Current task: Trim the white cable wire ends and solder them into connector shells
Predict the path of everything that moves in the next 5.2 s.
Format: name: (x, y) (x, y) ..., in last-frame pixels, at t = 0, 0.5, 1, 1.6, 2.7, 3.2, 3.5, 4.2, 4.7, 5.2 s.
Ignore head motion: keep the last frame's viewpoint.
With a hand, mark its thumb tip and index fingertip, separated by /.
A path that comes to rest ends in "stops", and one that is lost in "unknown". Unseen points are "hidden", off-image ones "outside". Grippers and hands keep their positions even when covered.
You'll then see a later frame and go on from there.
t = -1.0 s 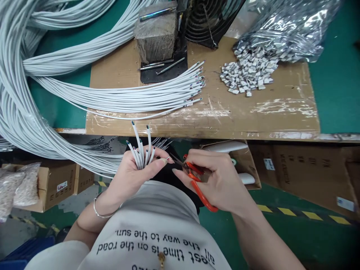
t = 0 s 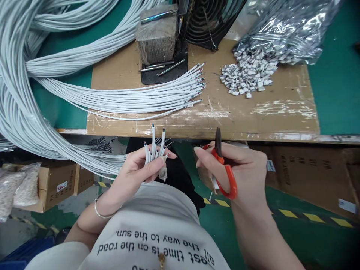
red-handled scissors: (219, 161) (223, 160) (198, 166) (221, 154) (211, 150) (210, 150) (216, 153) (240, 143) (206, 159) (205, 165)
small bunch of white cables: (154, 150) (153, 149) (150, 158) (149, 159) (158, 160) (160, 161) (157, 155) (156, 151) (155, 150) (158, 153)
left hand: (166, 156)/(173, 159) (165, 154)/(169, 158) (177, 168)/(165, 169) (178, 168)/(169, 175) (182, 172)/(173, 177) (177, 170)/(174, 176) (170, 162)/(179, 164) (178, 159)/(178, 168) (176, 161)/(174, 168) (182, 170)/(173, 168)
right hand: (191, 148)/(203, 170) (193, 149)/(195, 160) (169, 162)/(170, 163) (191, 152)/(199, 165) (177, 152)/(179, 145) (178, 150)/(182, 154) (181, 151)/(189, 159) (198, 138)/(206, 154) (176, 156)/(177, 153) (172, 161)/(175, 163)

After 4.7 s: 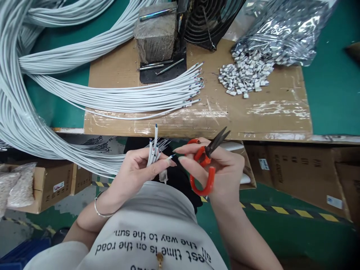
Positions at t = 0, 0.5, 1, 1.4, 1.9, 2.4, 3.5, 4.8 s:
red-handled scissors: (204, 159) (203, 165) (264, 157) (237, 165) (193, 163) (221, 153) (231, 158) (193, 179)
small bunch of white cables: (154, 150) (156, 152) (153, 145) (155, 148) (156, 154) (157, 157) (154, 152) (159, 156)
left hand: (174, 161)/(172, 167) (181, 170)/(172, 167) (166, 154)/(167, 155) (169, 158)/(160, 162) (172, 168)/(164, 168) (176, 172)/(168, 171) (171, 160)/(170, 168) (179, 164)/(176, 170)
right hand: (174, 156)/(176, 153) (170, 161)/(173, 162) (222, 145)/(230, 152) (200, 153)/(204, 155) (167, 161)/(166, 158) (185, 151)/(191, 168) (205, 148)/(204, 166) (183, 174)/(204, 186)

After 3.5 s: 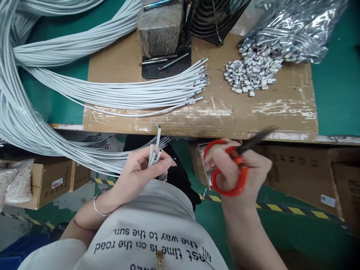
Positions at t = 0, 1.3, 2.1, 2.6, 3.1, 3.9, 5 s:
red-handled scissors: (235, 157) (195, 178) (202, 163) (191, 172) (190, 176) (202, 171) (203, 165)
small bunch of white cables: (155, 151) (160, 154) (161, 148) (158, 146) (160, 148) (160, 146) (163, 150)
left hand: (173, 159)/(172, 167) (181, 163)/(177, 169) (175, 157)/(171, 163) (173, 155)/(170, 160) (177, 158)/(172, 160) (175, 154)/(176, 160) (178, 159)/(175, 169)
right hand: (209, 147)/(206, 165) (184, 173)/(206, 185) (180, 158)/(179, 158) (172, 171)/(194, 179) (173, 172)/(194, 182) (180, 164)/(192, 177) (177, 160)/(176, 161)

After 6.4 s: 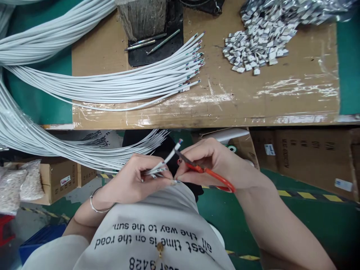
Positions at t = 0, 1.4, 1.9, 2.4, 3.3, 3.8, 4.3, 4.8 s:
red-handled scissors: (200, 169) (182, 176) (201, 166) (192, 170) (263, 169) (191, 170) stops
small bunch of white cables: (159, 167) (146, 143) (150, 143) (150, 146) (138, 150) (148, 146) stops
left hand: (176, 180)/(168, 186) (169, 149)/(161, 161) (168, 151)/(167, 162) (169, 154)/(168, 165) (163, 161)/(167, 170) (166, 155)/(169, 165) (169, 156)/(169, 166) (170, 156)/(167, 166)
right hand: (173, 178)/(183, 184) (169, 155)/(162, 156) (179, 156)/(203, 171) (183, 165)/(205, 176) (225, 145)/(231, 176) (184, 161)/(203, 178) (183, 161)/(202, 181) (184, 159)/(197, 181)

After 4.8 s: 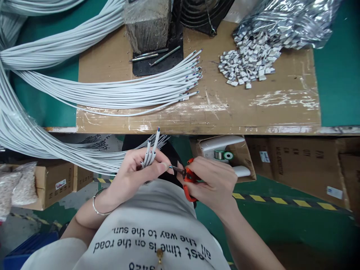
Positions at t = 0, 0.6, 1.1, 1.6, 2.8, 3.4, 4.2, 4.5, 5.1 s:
red-handled scissors: (188, 176) (188, 177) (186, 177) (188, 177) (247, 162) (187, 174) stops
small bunch of white cables: (150, 153) (150, 153) (150, 153) (152, 153) (141, 156) (146, 153) (147, 155) stops
right hand: (183, 164)/(196, 186) (180, 167)/(198, 188) (181, 169)/(197, 189) (183, 164)/(194, 186) (223, 152)/(227, 178) (180, 165)/(198, 184) (179, 166)/(196, 187) (181, 164)/(194, 186) (184, 168)/(197, 187)

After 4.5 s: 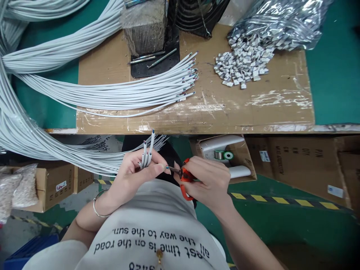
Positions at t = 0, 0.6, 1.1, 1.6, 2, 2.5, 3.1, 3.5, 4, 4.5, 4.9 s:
red-handled scissors: (185, 175) (187, 175) (186, 175) (223, 161) (189, 174) (186, 177) (185, 177) (186, 177) (186, 176) (183, 175) (202, 168)
right hand: (180, 164)/(192, 185) (183, 168)/(196, 186) (181, 164)/(192, 185) (206, 148)/(217, 168) (183, 166)/(202, 183) (181, 167)/(196, 187) (180, 167)/(194, 187) (181, 167)/(195, 188) (181, 167)/(193, 185) (175, 163)/(184, 183) (189, 154)/(203, 173)

